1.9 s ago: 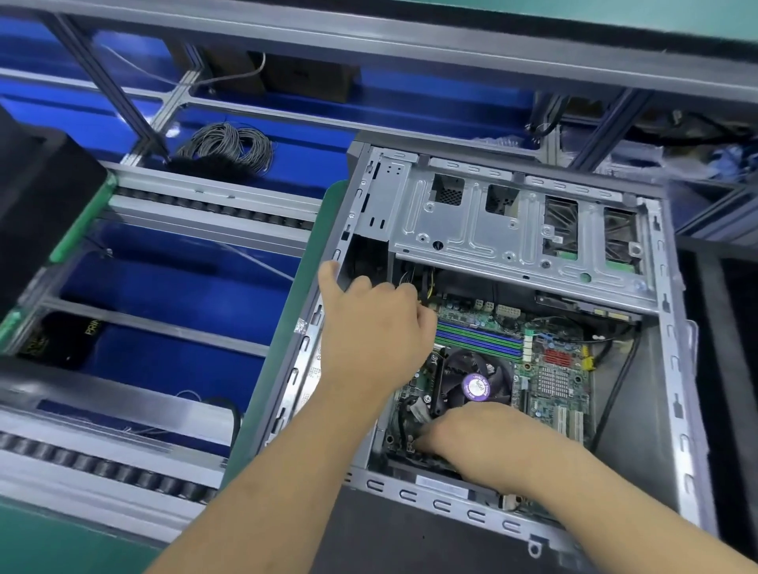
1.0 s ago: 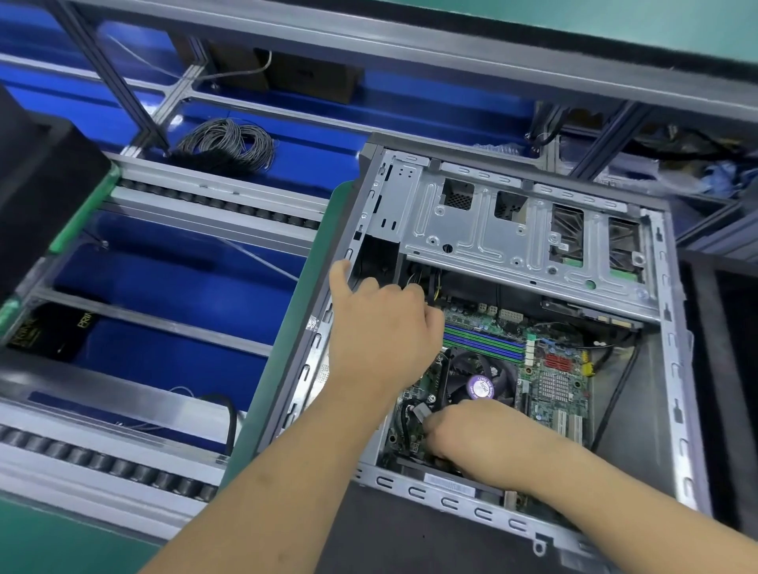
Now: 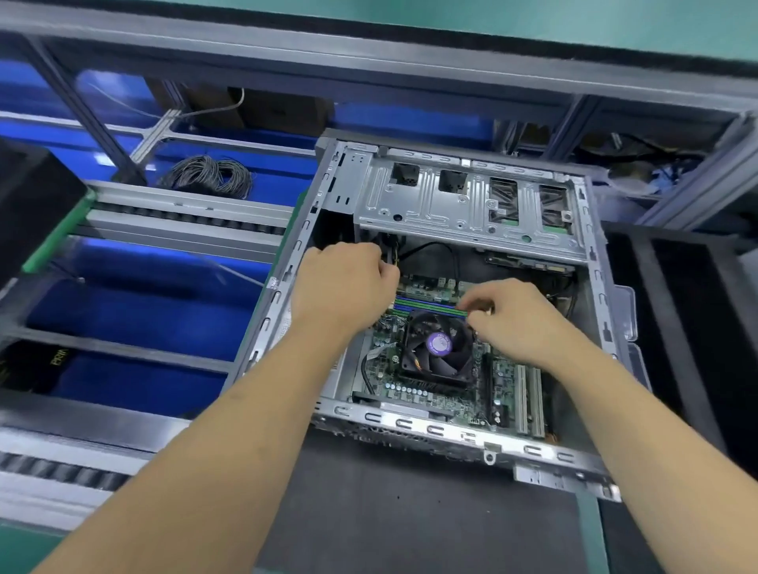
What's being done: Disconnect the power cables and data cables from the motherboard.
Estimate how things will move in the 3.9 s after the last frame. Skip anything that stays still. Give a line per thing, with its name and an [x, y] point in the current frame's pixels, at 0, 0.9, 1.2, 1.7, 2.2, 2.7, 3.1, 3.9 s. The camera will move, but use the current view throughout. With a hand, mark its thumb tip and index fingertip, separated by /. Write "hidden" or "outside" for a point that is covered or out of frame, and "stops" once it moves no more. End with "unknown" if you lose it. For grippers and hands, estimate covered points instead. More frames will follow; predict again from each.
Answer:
bunch of black data cables: [566, 302] [566, 302] [566, 302] [566, 302] [566, 302] [540, 301] [534, 297] [553, 353]
yellow and black power cables: [388, 258] [380, 273] [380, 273] [385, 264] [389, 268] [379, 273] stops
left hand: [381, 262]/[367, 287] [478, 353]/[478, 313] [476, 321]/[466, 316] [390, 279]/[384, 287] [387, 283]/[378, 297] [482, 344]/[470, 321] [481, 377]/[482, 318] [483, 377]/[484, 319]
right hand: [474, 314]/[454, 319] [483, 410]/[494, 416] [482, 367]/[506, 388] [483, 340]/[500, 360] [513, 332]/[499, 331] [551, 334]/[539, 333] [548, 327]/[534, 328] [541, 407]/[541, 412]

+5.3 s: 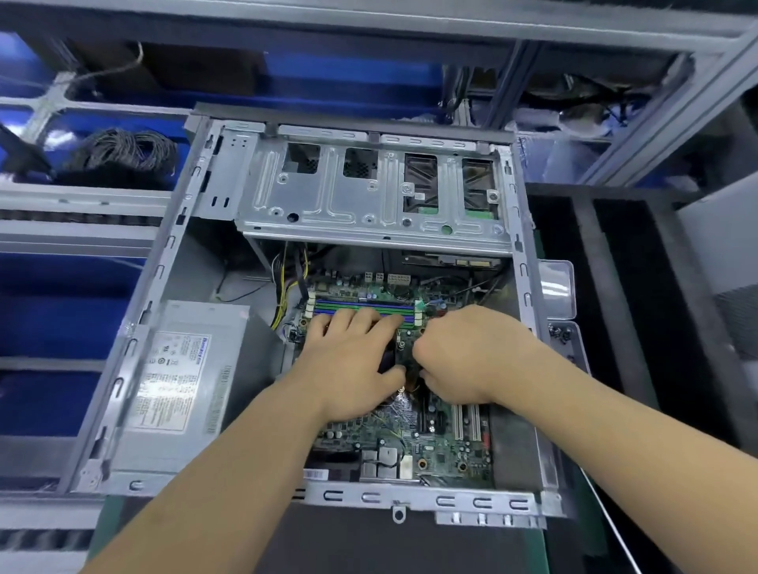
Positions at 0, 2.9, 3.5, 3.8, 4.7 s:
bunch of black data cables: [444, 325] [453, 309] [453, 303] [452, 300] [450, 298]
left hand: [403, 360]/[400, 306] [409, 397]/[402, 307] stops
right hand: [424, 364]/[435, 364] [468, 297]/[468, 300] [456, 292]/[452, 290] [448, 289]/[443, 277] [462, 287]/[460, 273]

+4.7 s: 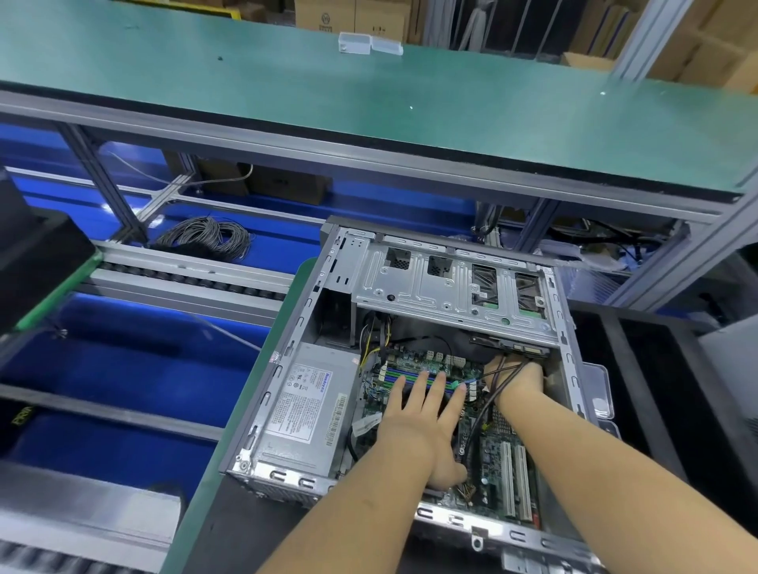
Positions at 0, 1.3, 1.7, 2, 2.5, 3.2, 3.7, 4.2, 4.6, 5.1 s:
bunch of black data cables: [496, 386] [501, 393] [492, 390] [494, 386] [469, 363] [440, 361] [400, 342] [407, 335] [409, 338] [419, 342]
left hand: [460, 465]/[462, 381] [460, 466]/[462, 382] [460, 465]/[461, 380] [470, 450]/[461, 380] [439, 363]/[451, 366] [411, 341]/[419, 339] [379, 339]/[371, 348] [378, 340]/[370, 351] stops
right hand: [508, 377]/[505, 365] [516, 376]/[510, 364] [499, 396]/[500, 383] [489, 409]/[485, 409] [466, 367]/[459, 367] [452, 354]/[445, 356] [418, 334]/[418, 328] [414, 332]/[408, 337] [414, 361]/[426, 344] [395, 357]/[425, 378]

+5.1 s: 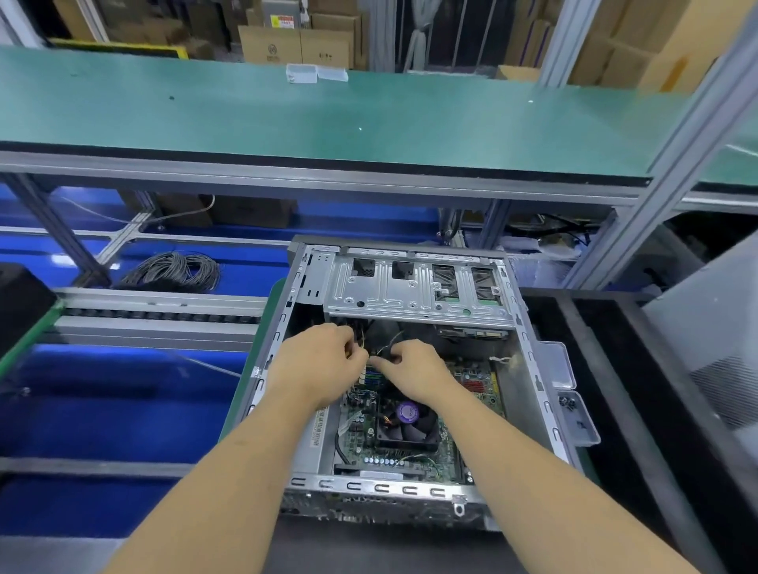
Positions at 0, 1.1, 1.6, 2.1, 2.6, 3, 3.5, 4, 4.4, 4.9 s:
yellow and black power cables: [359, 340] [358, 347] [362, 358] [359, 358] [357, 341] [350, 354] [350, 354] [350, 354] [350, 354] [358, 345]
left hand: [355, 344]/[343, 360] [340, 344]/[331, 364] [345, 348]/[336, 367] [346, 354]/[337, 369] [348, 355]/[342, 364] [401, 395]/[400, 390] [415, 396]/[404, 396] [415, 402]/[407, 398] [415, 398]/[406, 396] [380, 359]/[370, 369]
right hand: [371, 359]/[401, 375] [352, 438]/[369, 400] [374, 368]/[395, 388] [362, 425]/[369, 422] [382, 424]/[422, 410] [396, 467]/[408, 481] [438, 489]/[422, 501] [416, 502]/[373, 492] [432, 486]/[368, 486] [378, 467]/[351, 473]

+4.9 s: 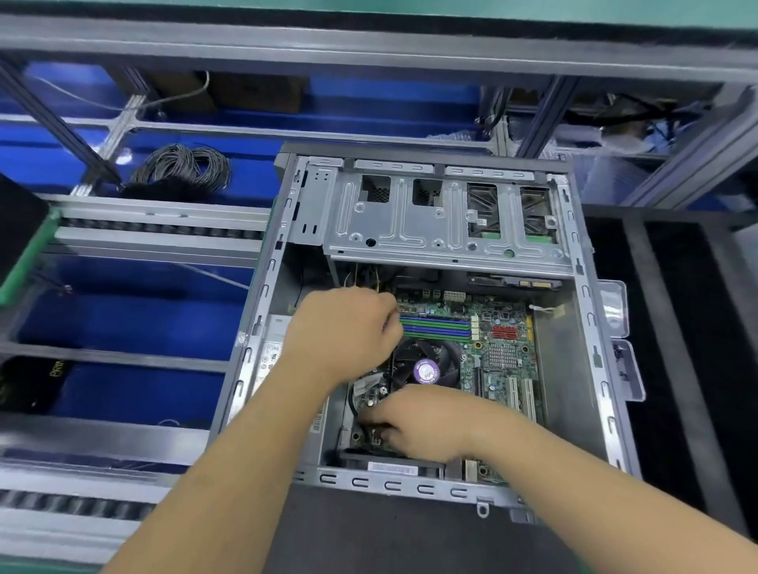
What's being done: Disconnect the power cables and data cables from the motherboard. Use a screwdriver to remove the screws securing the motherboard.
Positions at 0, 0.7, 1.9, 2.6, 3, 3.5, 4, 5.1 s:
long screwdriver with orange and black handle: hidden hidden [632, 473] [626, 446] outside [695, 125] [508, 89] [540, 226]
yellow and black power cables: [370, 288] [378, 290] [378, 302] [379, 303] [370, 300] [369, 305] [364, 302] [379, 292]
left hand: [396, 309]/[384, 317] [381, 299]/[369, 312] [374, 331]/[362, 324] [373, 336]/[369, 334] [364, 332]/[359, 338] [363, 333]/[361, 330] [362, 334]/[364, 330] [352, 303]/[372, 306]
right hand: [390, 424]/[361, 424] [379, 414]/[375, 417] [679, 460]/[670, 491] [609, 439]/[613, 451] outside unknown

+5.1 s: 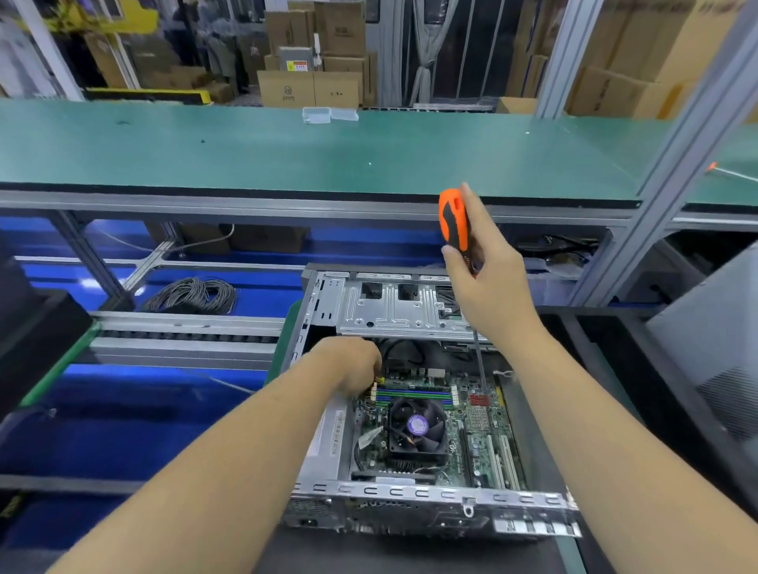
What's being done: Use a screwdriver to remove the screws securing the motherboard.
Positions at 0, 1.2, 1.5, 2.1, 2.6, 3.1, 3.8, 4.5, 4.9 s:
long screwdriver with orange and black handle: [467, 290] [477, 241] [467, 232] [447, 213] [377, 252] [380, 240] [381, 233] [371, 270] [371, 267]
yellow and black power cables: [377, 365] [362, 364] [371, 361] [370, 363] [369, 365] [376, 360] [366, 359] [361, 362] [360, 365]
left hand: [357, 370]/[371, 376] [344, 363]/[348, 379] [360, 376]/[350, 389] [355, 376]/[360, 389] [353, 373]/[356, 397] [349, 378]/[385, 360] [344, 375]/[345, 386] [343, 385]/[359, 374] [346, 394]/[348, 385]
right hand: [448, 253]/[464, 191] [512, 194]/[573, 153] [500, 189]/[558, 147] [473, 165]/[526, 111] [374, 226]/[382, 162] [379, 203]/[394, 130] [382, 201]/[392, 129] [365, 248]/[364, 196] [365, 247]/[366, 194]

